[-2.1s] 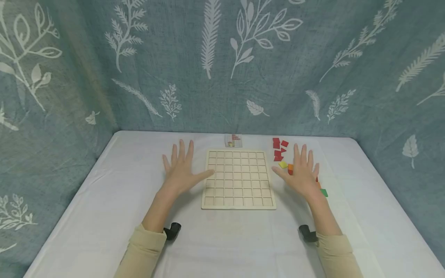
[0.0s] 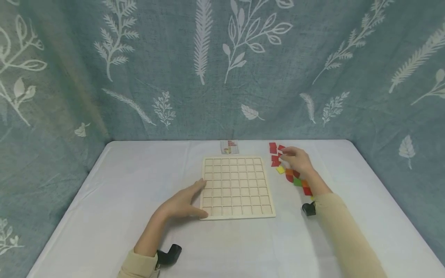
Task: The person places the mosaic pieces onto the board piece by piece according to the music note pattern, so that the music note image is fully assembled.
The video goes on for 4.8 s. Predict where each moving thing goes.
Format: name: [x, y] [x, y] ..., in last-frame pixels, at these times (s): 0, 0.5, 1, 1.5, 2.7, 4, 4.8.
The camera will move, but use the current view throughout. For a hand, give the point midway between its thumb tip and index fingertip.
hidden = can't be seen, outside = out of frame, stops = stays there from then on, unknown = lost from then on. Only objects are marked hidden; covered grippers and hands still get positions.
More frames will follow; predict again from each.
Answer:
red square tile: [275, 158] [273, 159] [273, 158] [271, 156] [233, 161] stops
red triangle tile: [274, 164] [274, 164] [274, 164] [274, 164] [274, 164] [274, 165] [248, 160]
right hand: [271, 153] [265, 156] [265, 158] [262, 157] [224, 160] [263, 165] [238, 161]

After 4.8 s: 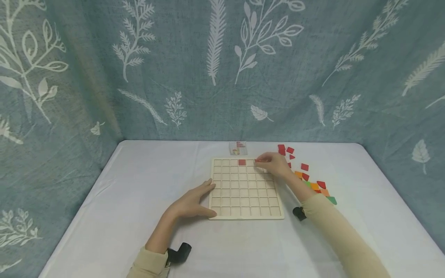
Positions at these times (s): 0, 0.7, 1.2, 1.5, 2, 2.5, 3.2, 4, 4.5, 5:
red square tile: [305, 167] [305, 167] [305, 167] [305, 167] [305, 167] [305, 167] [303, 165] [257, 164] [243, 168] [242, 168]
right hand: [247, 162] [239, 162] [241, 160] [242, 158] [268, 154] [295, 162] [292, 164] [249, 165] [235, 168] [234, 169]

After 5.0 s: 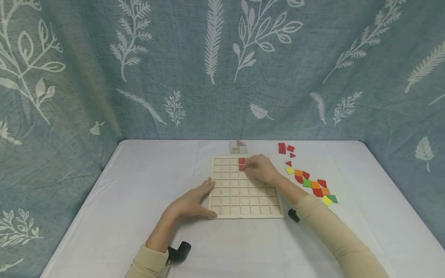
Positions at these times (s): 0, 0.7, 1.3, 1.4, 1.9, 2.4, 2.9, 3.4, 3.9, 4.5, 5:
red square tile: [282, 151] [282, 151] [282, 151] [282, 151] [280, 152] [272, 152] [254, 165] [250, 166] stops
right hand: [234, 168] [260, 161] [276, 151] [274, 150] [271, 151] [263, 152] [245, 165] [242, 166] [245, 165] [278, 161] [278, 162]

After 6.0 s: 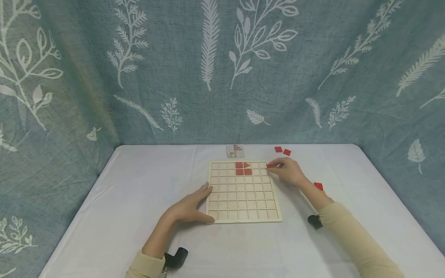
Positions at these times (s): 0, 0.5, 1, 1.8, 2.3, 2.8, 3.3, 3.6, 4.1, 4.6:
red triangle tile: [269, 166] [255, 170] stops
red square tile: [286, 152] [286, 152] [286, 152] [286, 152] [286, 152] [286, 152] [287, 153] [279, 153] [249, 178] [241, 178]
right hand: [259, 167] [244, 171] [246, 170] [282, 173] [286, 165] [281, 152] [279, 154] [271, 155] [241, 178] [233, 178]

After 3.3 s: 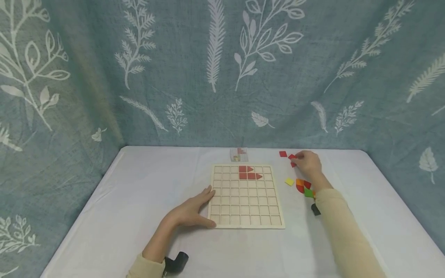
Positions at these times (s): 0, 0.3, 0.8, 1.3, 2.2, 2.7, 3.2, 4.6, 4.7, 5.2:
red square tile: [292, 157] [284, 156] [253, 181] [244, 181] stops
red square tile: [283, 154] [283, 154] [283, 154] [283, 154] [283, 154] [282, 154] [275, 158] [252, 182] stops
right hand: [283, 158] [275, 158] [245, 181] [236, 180] [268, 158] [273, 155] [265, 160] [247, 181] [252, 179] [290, 179]

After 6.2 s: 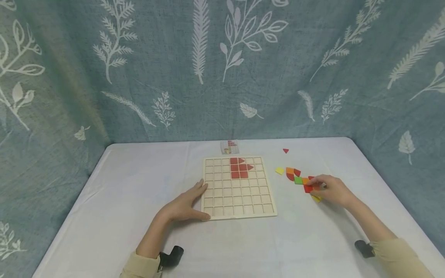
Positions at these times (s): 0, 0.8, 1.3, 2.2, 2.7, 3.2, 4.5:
red square tile: [308, 188] [272, 175] [253, 174] stops
red triangle tile: [286, 151] [286, 151] [286, 151] [285, 150] [284, 149] [274, 156] [259, 173]
right hand: [297, 187] [263, 176] [244, 174] [258, 158] [276, 151] [264, 159] [250, 172]

